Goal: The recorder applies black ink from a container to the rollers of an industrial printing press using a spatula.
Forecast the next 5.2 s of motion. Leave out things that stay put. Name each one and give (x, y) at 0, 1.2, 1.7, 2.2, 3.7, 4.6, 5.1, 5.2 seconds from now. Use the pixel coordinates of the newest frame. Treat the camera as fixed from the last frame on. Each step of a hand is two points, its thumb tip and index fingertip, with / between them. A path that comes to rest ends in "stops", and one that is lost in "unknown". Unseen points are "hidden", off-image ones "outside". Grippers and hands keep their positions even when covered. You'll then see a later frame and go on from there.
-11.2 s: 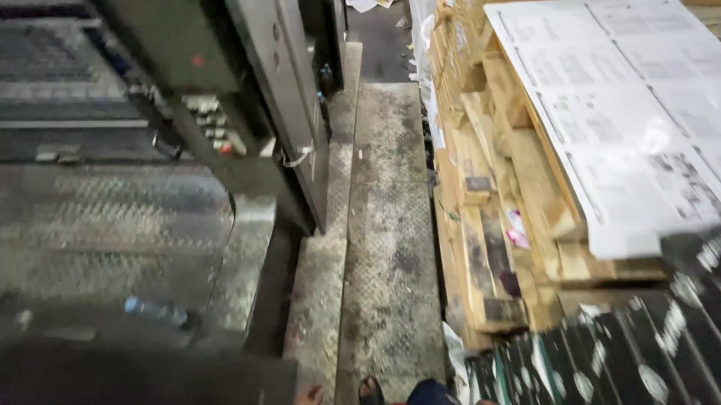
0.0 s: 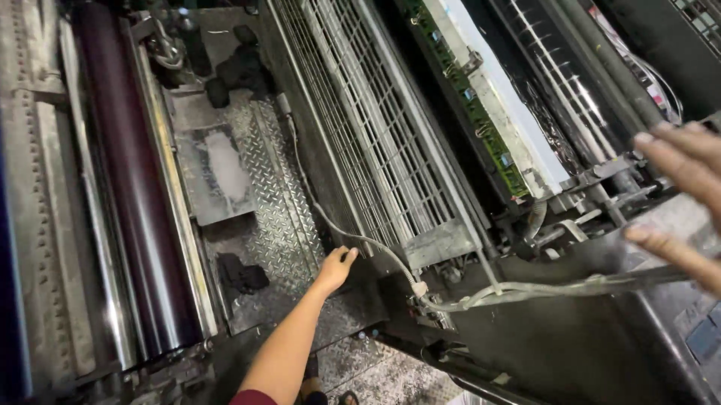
left hand: (355, 250)/(348, 250) (378, 239)/(376, 241) (352, 329)/(349, 326) (331, 322)/(325, 318) (233, 248)/(226, 250) outside outside outside
right hand: (619, 228)/(645, 139) (505, 235)/(530, 175) unknown

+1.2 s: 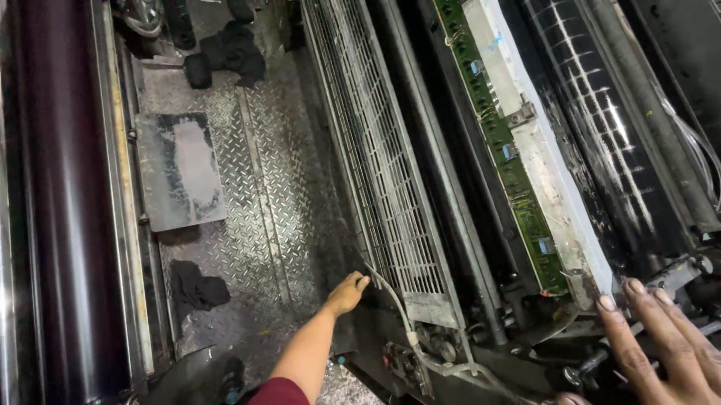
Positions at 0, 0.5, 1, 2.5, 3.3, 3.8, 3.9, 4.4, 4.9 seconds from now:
left hand: (367, 277)/(363, 278) (325, 378)/(321, 373) (302, 378)/(296, 370) (189, 305)/(181, 303) outside outside outside outside outside

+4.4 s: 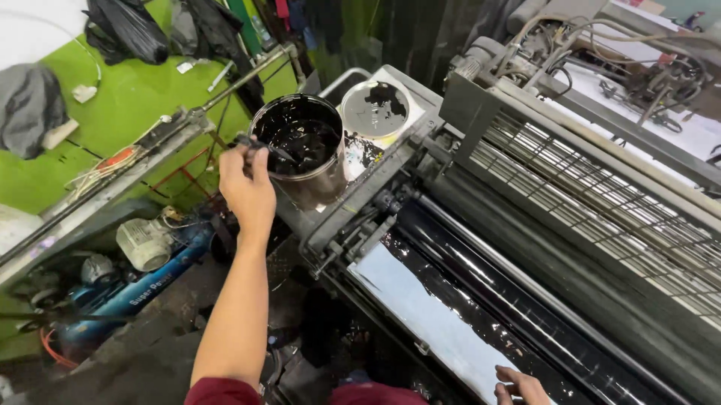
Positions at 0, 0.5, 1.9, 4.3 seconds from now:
ink spatula: (268, 149) (301, 163) (343, 173) outside
left hand: (261, 151)/(244, 145) (284, 152)/(279, 136) (305, 209)/(258, 188) (362, 252)/(348, 242)
right hand: (499, 384)/(500, 370) (286, 171)/(268, 116) (353, 197)/(362, 173) outside

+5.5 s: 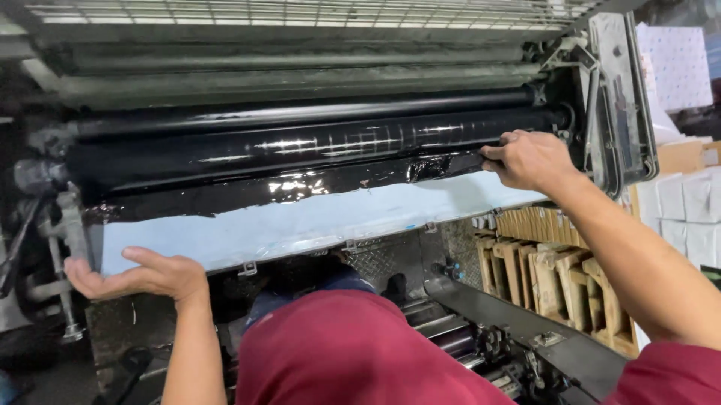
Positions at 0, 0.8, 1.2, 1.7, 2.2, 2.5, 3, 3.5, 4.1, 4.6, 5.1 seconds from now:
ink spatula: (465, 163) (332, 189) (244, 196) (180, 210) (96, 210) (145, 202) (278, 185) (387, 167) (485, 152) (552, 144) (512, 120)
left hand: (126, 247)/(80, 255) (109, 268)/(48, 279) (108, 270)/(49, 282) (110, 266)/(49, 279) (102, 272)/(49, 282) (101, 268)/(45, 281) (108, 268)/(53, 277) (116, 261)/(58, 269) (124, 256)/(76, 260) (118, 262)/(89, 263) (111, 266)/(81, 275)
right hand: (487, 168)/(486, 151) (355, 188)/(349, 170) (273, 191)/(265, 168) (203, 199)/(199, 180) (75, 188)/(78, 173) (123, 183)/(121, 168) (270, 157)/(268, 149) (411, 143)/(419, 141) (517, 135)/(518, 135) (585, 124)/(583, 127) (517, 98)/(527, 90)

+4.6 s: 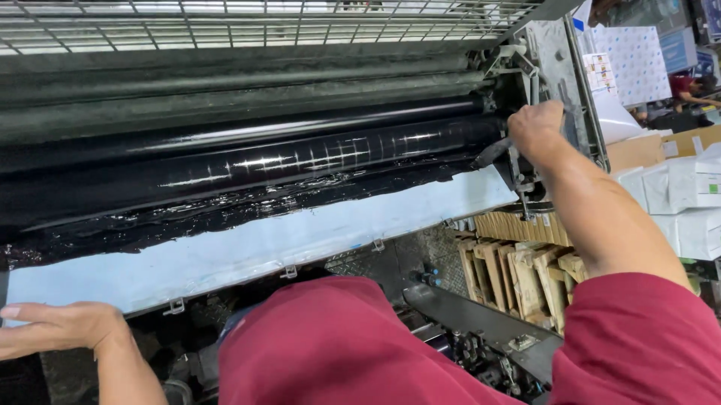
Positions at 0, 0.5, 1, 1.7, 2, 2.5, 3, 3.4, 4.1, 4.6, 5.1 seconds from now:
ink spatula: (496, 150) (449, 129) (333, 183) (74, 257) (67, 255) (55, 254) (54, 244) (77, 225) (74, 230) (63, 196) outside
left hand: (18, 308)/outside (7, 314)/outside outside outside outside outside outside outside stops
right hand: (524, 128)/(523, 132) (451, 106)/(461, 98) (333, 185)/(307, 160) (99, 260)/(82, 243) (96, 253)/(80, 240) (108, 247)/(64, 238) (113, 236)/(63, 232) (133, 221)/(79, 214) (95, 230)/(96, 220) (86, 191)/(81, 176) (34, 256)/(54, 250)

